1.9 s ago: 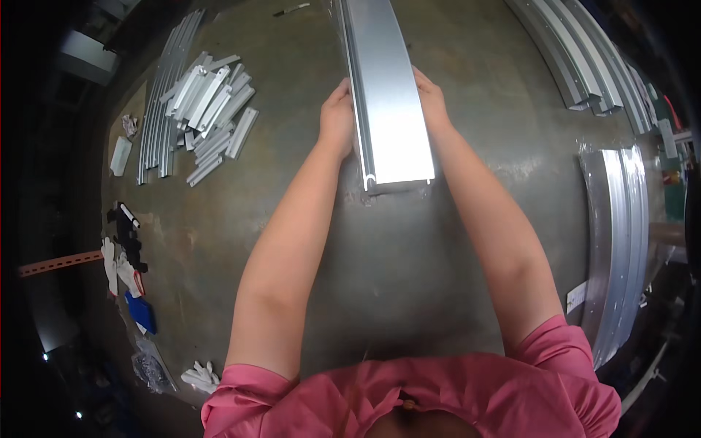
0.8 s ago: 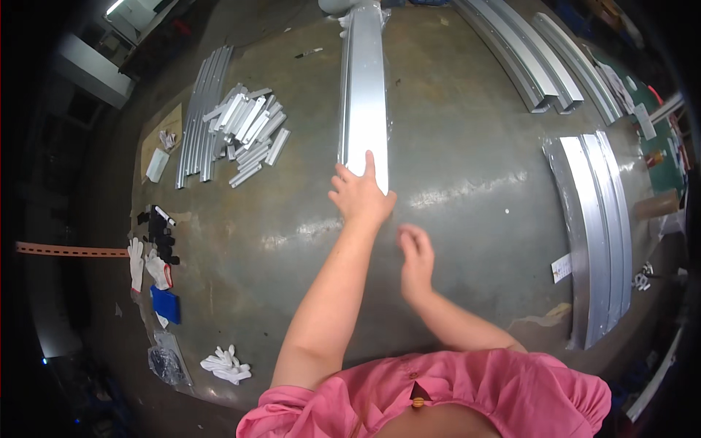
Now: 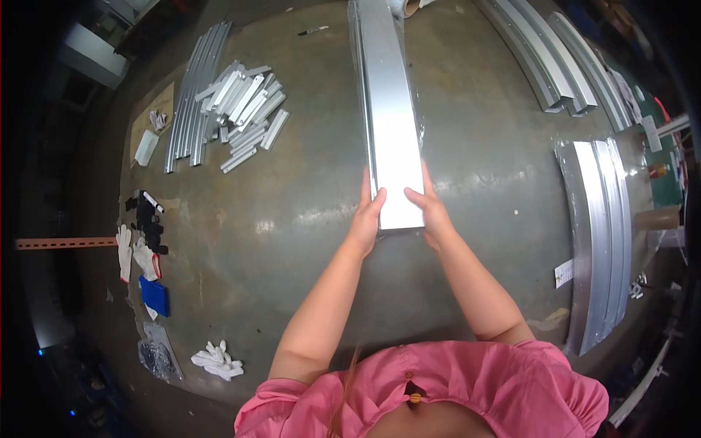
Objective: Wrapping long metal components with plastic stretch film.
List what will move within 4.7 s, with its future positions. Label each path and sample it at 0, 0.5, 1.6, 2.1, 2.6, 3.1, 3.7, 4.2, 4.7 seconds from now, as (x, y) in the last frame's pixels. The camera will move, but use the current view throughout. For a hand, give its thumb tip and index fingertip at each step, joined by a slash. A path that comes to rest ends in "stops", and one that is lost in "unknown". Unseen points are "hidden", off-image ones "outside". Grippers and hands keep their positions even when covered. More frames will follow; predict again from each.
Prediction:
long silver aluminium profile: (389, 109) (392, 98) (399, 126) stops
roll of clear stretch film: (403, 5) (403, 5) (387, 33) (395, 97) (412, 259) (412, 303) (412, 303) (406, 293) (265, 247)
left hand: (382, 192)/(369, 172) (391, 157)/(366, 142) (347, 54)/(325, 52) (319, 71)/(318, 89) (309, 224)/(317, 233) (345, 260)/(311, 248) (371, 238)/(372, 213) (344, 286)/(342, 282) (316, 273)/(284, 293)
right hand: (408, 195)/(421, 163) (401, 148)/(411, 122) (443, 40)/(448, 43) (461, 68)/(461, 86) (502, 199)/(486, 211) (475, 239)/(480, 213) (430, 235)/(422, 218) (461, 251)/(467, 238) (335, 230)/(312, 240)

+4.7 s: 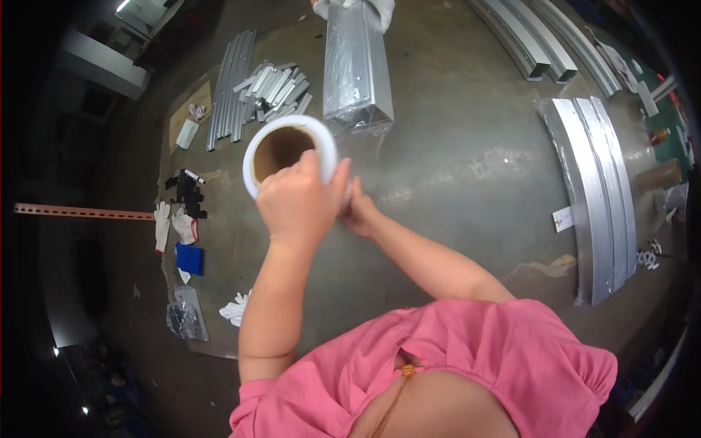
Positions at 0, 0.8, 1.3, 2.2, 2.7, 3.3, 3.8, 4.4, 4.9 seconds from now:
long silver aluminium profile: (356, 60) (356, 60) (356, 60) (356, 60) (356, 60) (356, 60) (382, 54) (381, 51) (390, 60)
roll of clear stretch film: (298, 166) (392, 185) (385, 123) outside stops
left hand: (334, 169)/(311, 181) (451, 223)/(454, 215) (320, 118)/(323, 120) (337, 107)/(344, 112) (352, 111)/(350, 119) (352, 116)/(363, 122) (374, 131)/(370, 117) (379, 136)/(373, 138) (390, 161)/(384, 165)
right hand: (352, 180)/(334, 192) (447, 184)/(442, 184) (447, 128)/(439, 116) (442, 99)/(439, 100) (424, 106)/(427, 114) (426, 106)/(418, 110) (418, 122)/(418, 102) (406, 131)/(411, 109) (423, 160)/(426, 139)

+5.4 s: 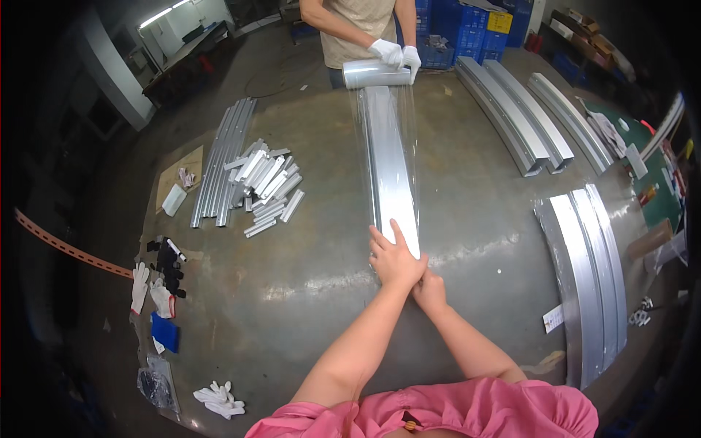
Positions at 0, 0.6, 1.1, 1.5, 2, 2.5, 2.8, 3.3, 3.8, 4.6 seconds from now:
long silver aluminium profile: (391, 170) (390, 165) (389, 196) (387, 313) (391, 335) (391, 335) (394, 324) (394, 327) (366, 361) (381, 362)
left hand: (421, 253)/(390, 221) (411, 241)/(380, 222) (400, 289)/(376, 271) (350, 425)/(326, 409) (315, 355)/(313, 339) (383, 231)/(384, 241) (400, 239)/(399, 242) (394, 253)/(400, 248) (333, 376)/(342, 378) outside
right hand: (418, 281)/(419, 265) (376, 224)/(393, 194) (375, 279)/(365, 240) (376, 381)/(341, 388) (462, 255)/(454, 215) (465, 247)/(460, 247) (439, 240)/(442, 237) (433, 233)/(410, 239) (383, 352)/(393, 333) (382, 419)/(376, 402)

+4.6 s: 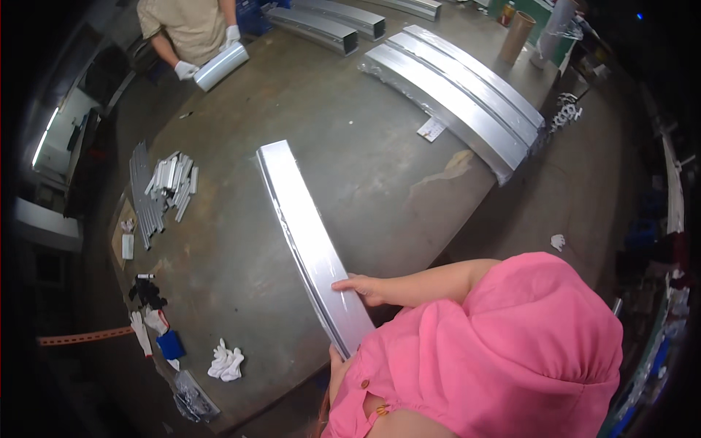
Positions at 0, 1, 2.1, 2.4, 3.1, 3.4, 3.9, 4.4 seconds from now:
long silver aluminium profile: (312, 246) (501, 65) (499, 76) (493, 72) (488, 65) stops
left hand: (360, 352)/(346, 340) (544, 121)/(517, 106) (553, 117)/(557, 129) (547, 115)/(553, 121) (533, 139)/(531, 144) (436, 273)/(434, 267) (339, 271)/(339, 263) (292, 256)/(295, 253)
right hand: (333, 289)/(333, 285) (513, 73)/(494, 60) (461, 61)/(460, 40) (467, 57)/(465, 37) (495, 63)/(488, 39) (541, 165)/(522, 159) (619, 177)/(619, 181) (282, 236)/(240, 287)

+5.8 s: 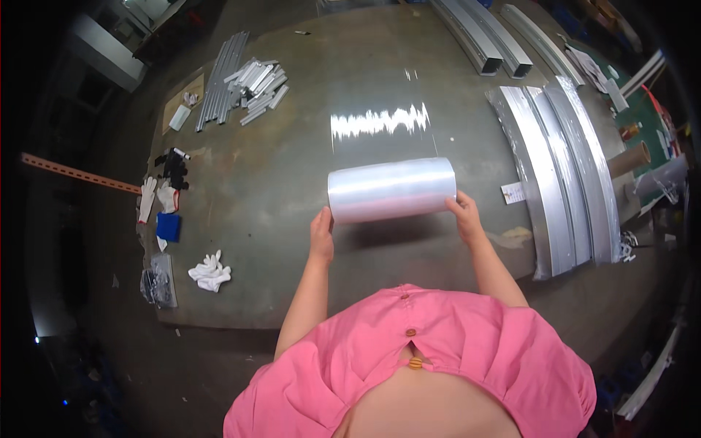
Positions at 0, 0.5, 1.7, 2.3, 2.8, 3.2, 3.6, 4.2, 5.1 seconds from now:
roll of clear stretch film: (392, 189) (398, 233) (400, 201) (395, 208) (399, 206) (400, 209) (399, 215) (398, 220) (368, 67)
left hand: (325, 211)/(339, 208) (349, 249)/(355, 253) (345, 195)/(343, 215) (344, 205)/(341, 220) (348, 199)/(347, 215) (349, 200)/(347, 217) (350, 205)/(348, 222) (340, 208)/(348, 218) (316, 47)/(322, 59)
right hand: (445, 202)/(441, 194) (442, 240)/(441, 243) (631, 384)/(650, 375) unknown

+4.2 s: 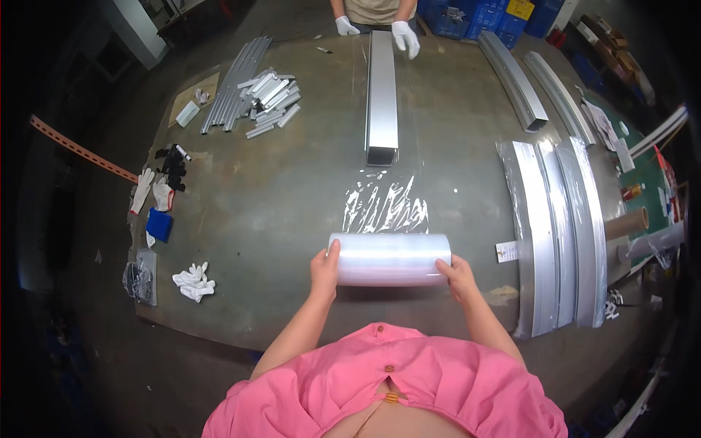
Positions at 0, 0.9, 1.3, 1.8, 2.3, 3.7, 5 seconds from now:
roll of clear stretch film: (390, 260) (385, 90) (387, 88) (386, 86) (388, 82) (379, 53) (379, 53)
left hand: (335, 241)/(340, 252) (337, 66)/(341, 79) (340, 66)/(342, 79) (339, 61)/(342, 76) (342, 61)/(342, 72) (352, 158)/(347, 162) (371, 140)/(357, 133)
right hand: (438, 261)/(435, 255) (428, 82)/(424, 84) (430, 81)/(425, 84) (430, 75)/(425, 82) (434, 69)/(430, 79) (404, 159)/(414, 152) (383, 149)/(402, 134)

